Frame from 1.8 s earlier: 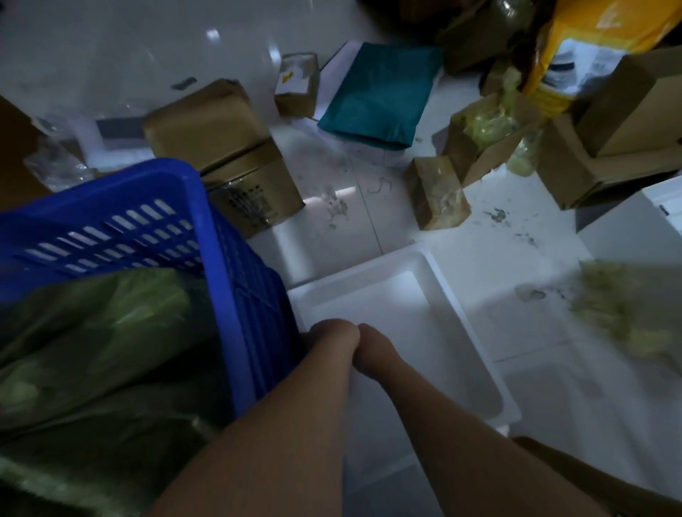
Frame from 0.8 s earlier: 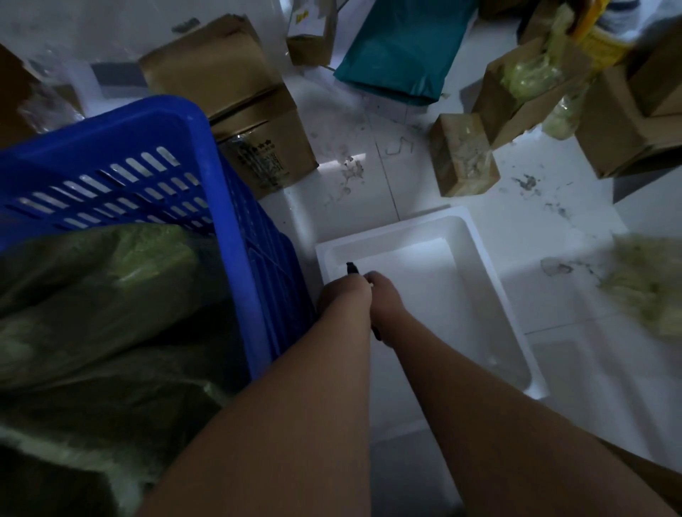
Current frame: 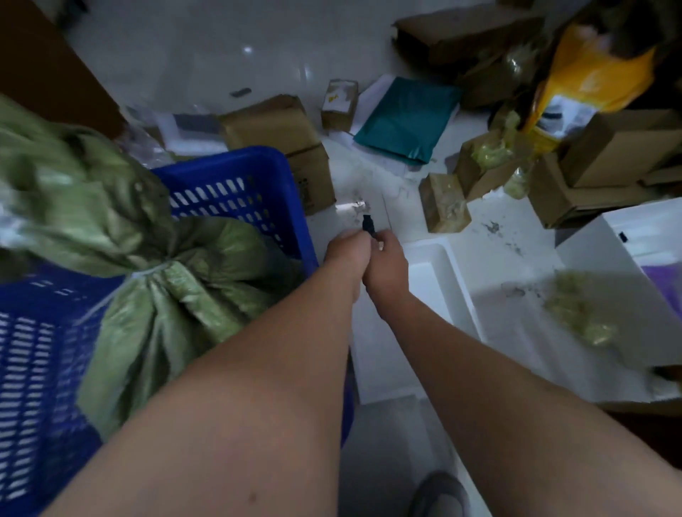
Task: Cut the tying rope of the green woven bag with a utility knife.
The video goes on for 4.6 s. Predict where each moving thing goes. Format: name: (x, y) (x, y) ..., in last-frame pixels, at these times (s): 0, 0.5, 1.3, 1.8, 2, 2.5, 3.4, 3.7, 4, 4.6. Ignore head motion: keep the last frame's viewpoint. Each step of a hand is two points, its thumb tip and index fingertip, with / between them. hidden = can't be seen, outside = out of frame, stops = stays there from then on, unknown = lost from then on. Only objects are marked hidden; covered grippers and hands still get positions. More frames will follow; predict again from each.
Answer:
green woven bag: (160, 277) (160, 277) (154, 318) (141, 324) (136, 320) (147, 321) (155, 325) (148, 328) (144, 325) (117, 313)
black utility knife: (371, 235) (210, 208) (139, 263) (105, 285) (108, 282) (116, 319) (117, 302) (102, 295) (113, 285) (107, 295)
thin white tying rope: (144, 274) (139, 268) (131, 259) (101, 264) (103, 267) (106, 270) (118, 268) (106, 270) (100, 271) (79, 263)
left hand: (368, 244)/(380, 246) (168, 251)/(196, 280) (107, 252)/(138, 260) (88, 255)/(118, 262) (91, 259)/(112, 267) (103, 257)/(121, 273) (103, 268)/(127, 274) (102, 265)/(127, 269) (98, 264)/(126, 269) (100, 256)/(94, 268)
right hand: (373, 241)/(364, 241) (215, 229)/(196, 240) (149, 271)/(129, 241) (122, 295)/(100, 309) (128, 292)/(116, 319) (123, 315)/(112, 339) (136, 311)/(125, 336) (107, 309)/(100, 324) (130, 291)/(122, 324) (112, 281)/(81, 303)

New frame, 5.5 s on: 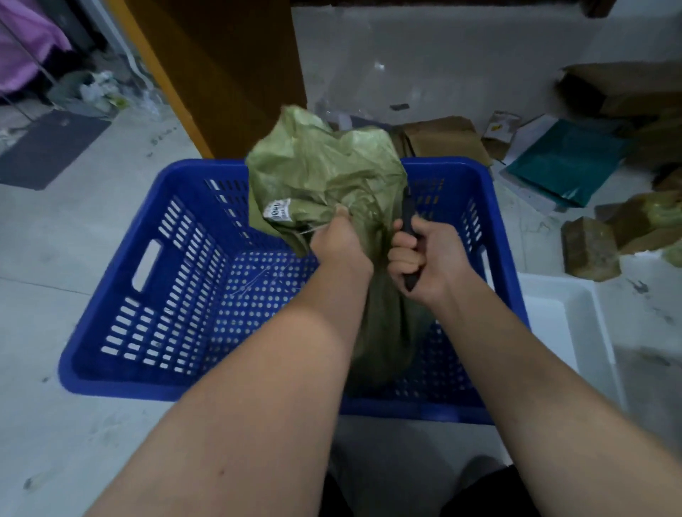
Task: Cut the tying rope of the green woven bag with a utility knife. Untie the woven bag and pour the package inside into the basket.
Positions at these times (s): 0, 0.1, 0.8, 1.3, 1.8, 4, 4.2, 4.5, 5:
green woven bag: (368, 245) (371, 245) (374, 254) (380, 250) (375, 257) (345, 188) (365, 170) (393, 208) (388, 221)
black utility knife: (408, 235) (405, 237) (396, 229) (442, 192) (430, 208) hidden (494, 67) (483, 49) (473, 108)
left hand: (351, 215)/(352, 220) (354, 212)/(357, 217) (354, 217)/(377, 223) (371, 219)/(386, 224) (332, 276)/(326, 240) unknown
right hand: (408, 220)/(401, 226) (405, 221)/(394, 228) (395, 224)/(375, 213) (398, 208)/(428, 182) (393, 224)/(392, 217) (506, 115)/(512, 116) (445, 65)/(447, 59) (432, 67)/(448, 60) (408, 153)/(425, 141)

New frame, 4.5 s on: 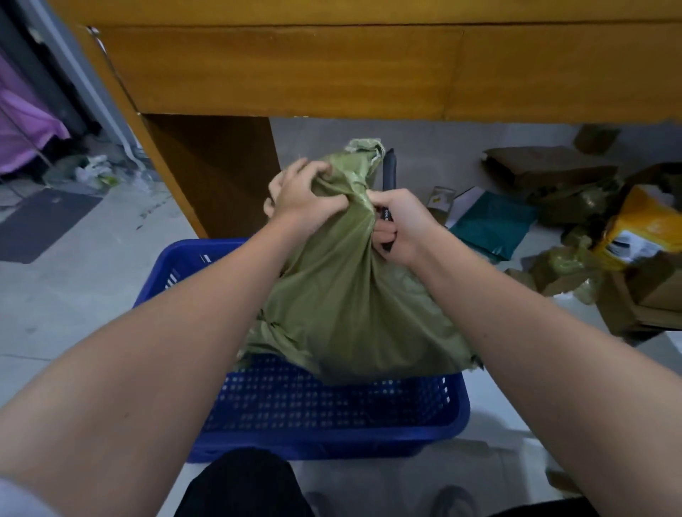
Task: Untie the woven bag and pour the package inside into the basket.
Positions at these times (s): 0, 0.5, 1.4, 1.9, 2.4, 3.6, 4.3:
green woven bag: (346, 282) (343, 292) (332, 289) (337, 302) (330, 271) (322, 281) (377, 182)
black utility knife: (388, 194) (390, 221) (394, 193) (392, 233) (403, 187) hidden (422, 217)
left hand: (349, 200)/(337, 170) (289, 184)/(294, 178) (296, 191)/(302, 183) (291, 190)/(305, 193) (333, 198)/(316, 175) (340, 205)/(349, 202) (325, 165)/(338, 153)
right hand: (362, 200)/(368, 202) (353, 248)/(365, 238) (377, 215)/(376, 214) (367, 258)/(376, 252) (368, 203)/(374, 200) (345, 230)/(350, 238) (388, 193)/(406, 185)

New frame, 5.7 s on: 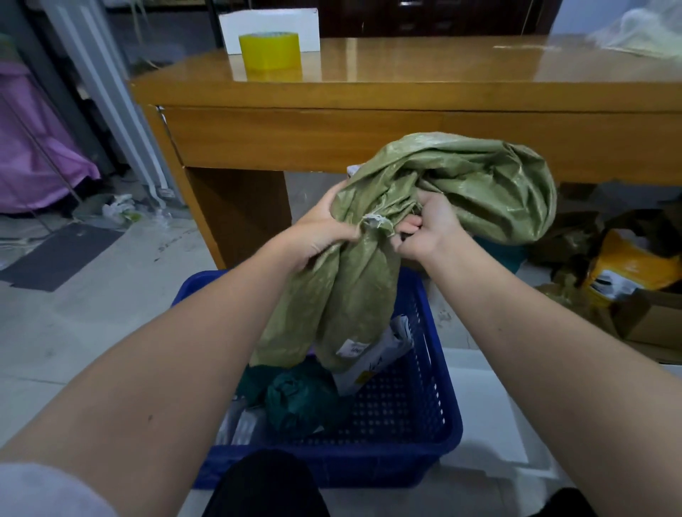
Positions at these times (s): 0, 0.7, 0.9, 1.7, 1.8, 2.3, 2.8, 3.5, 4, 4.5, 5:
green woven bag: (378, 229) (366, 239) (368, 251) (353, 238) (354, 250) (327, 341) (321, 326) (336, 318) (350, 276) (333, 254) (297, 236)
black utility knife: hidden hidden hidden (405, 307) (406, 304) (412, 287) (418, 270) (379, 263) hidden hidden hidden
left hand: (361, 239)/(354, 191) (353, 254)/(325, 195) (363, 262)/(352, 242) (328, 229)/(320, 234) (318, 239)/(298, 239) (235, 279)/(218, 273) (253, 276)/(255, 281) (278, 242)/(287, 242) (334, 254)/(319, 244) (316, 263)/(361, 300) (315, 258)/(317, 264)
right hand: (396, 198)/(415, 205) (419, 253)/(408, 245) (424, 258)/(430, 247) (398, 277)/(399, 278) (406, 270)/(404, 278) (423, 300)/(433, 292) (405, 297)/(419, 294) (376, 278)/(381, 278) (383, 245)/(378, 255) (378, 241)/(347, 257) (343, 293)/(356, 310)

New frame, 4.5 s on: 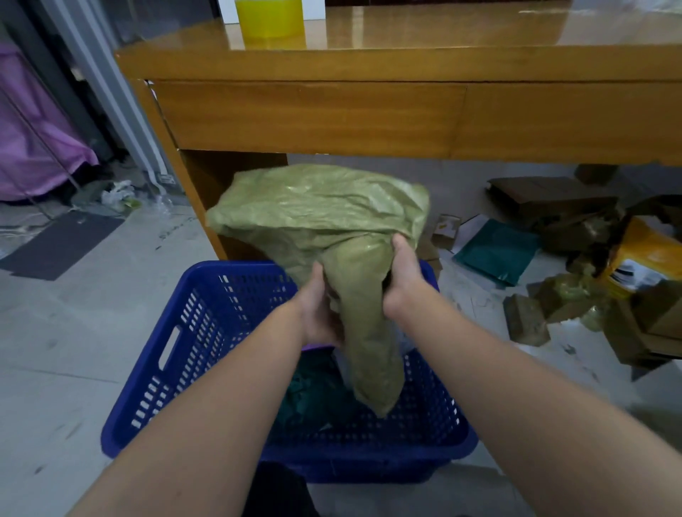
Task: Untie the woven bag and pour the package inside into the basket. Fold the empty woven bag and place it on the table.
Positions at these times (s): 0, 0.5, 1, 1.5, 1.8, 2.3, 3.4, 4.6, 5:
green woven bag: (341, 245) (302, 225) (335, 254) (352, 262) (359, 268) (365, 264) (342, 250) (363, 273) (367, 261)
black utility knife: hidden hidden (352, 235) (431, 272) hidden hidden (416, 248) hidden hidden
left hand: (323, 255)/(372, 294) (321, 249)/(323, 255) (333, 293)/(337, 275) (320, 294)/(335, 291) (324, 275)/(335, 274) (355, 256)/(357, 260) (332, 257)/(335, 262) (324, 255)/(350, 260) (329, 261)/(341, 264)
right hand: (391, 231)/(357, 247) (352, 287)/(366, 306) (323, 273)/(330, 250) (369, 254)/(396, 280) (377, 270)/(373, 276) (375, 273)/(381, 279) (363, 256)/(392, 260) (388, 262)/(385, 273) (384, 256)/(389, 252)

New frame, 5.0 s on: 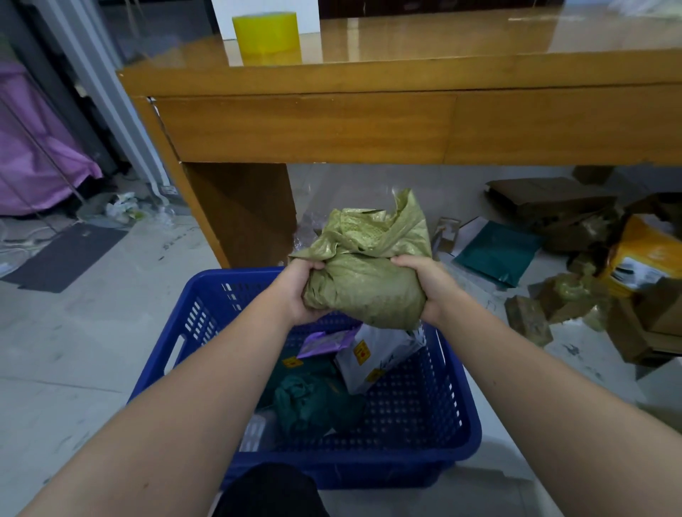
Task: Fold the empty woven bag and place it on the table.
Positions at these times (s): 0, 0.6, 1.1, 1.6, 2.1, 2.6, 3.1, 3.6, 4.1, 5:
green woven bag: (364, 267) (402, 126) outside outside outside (427, 15) outside outside stops
black utility knife: hidden (509, 86) outside outside outside outside outside outside (508, 3) (564, 218)
left hand: (328, 267)/(340, 270) (366, 108)/(351, 114) outside outside outside (416, 4)/(393, 33) outside (430, 35)/(413, 1) (466, 30)/(449, 59) (551, 212)/(538, 221)
right hand: (381, 261)/(387, 257) (434, 109)/(447, 112) outside outside outside (455, 10)/(447, 17) outside outside (531, 24)/(510, 32) (587, 217)/(579, 234)

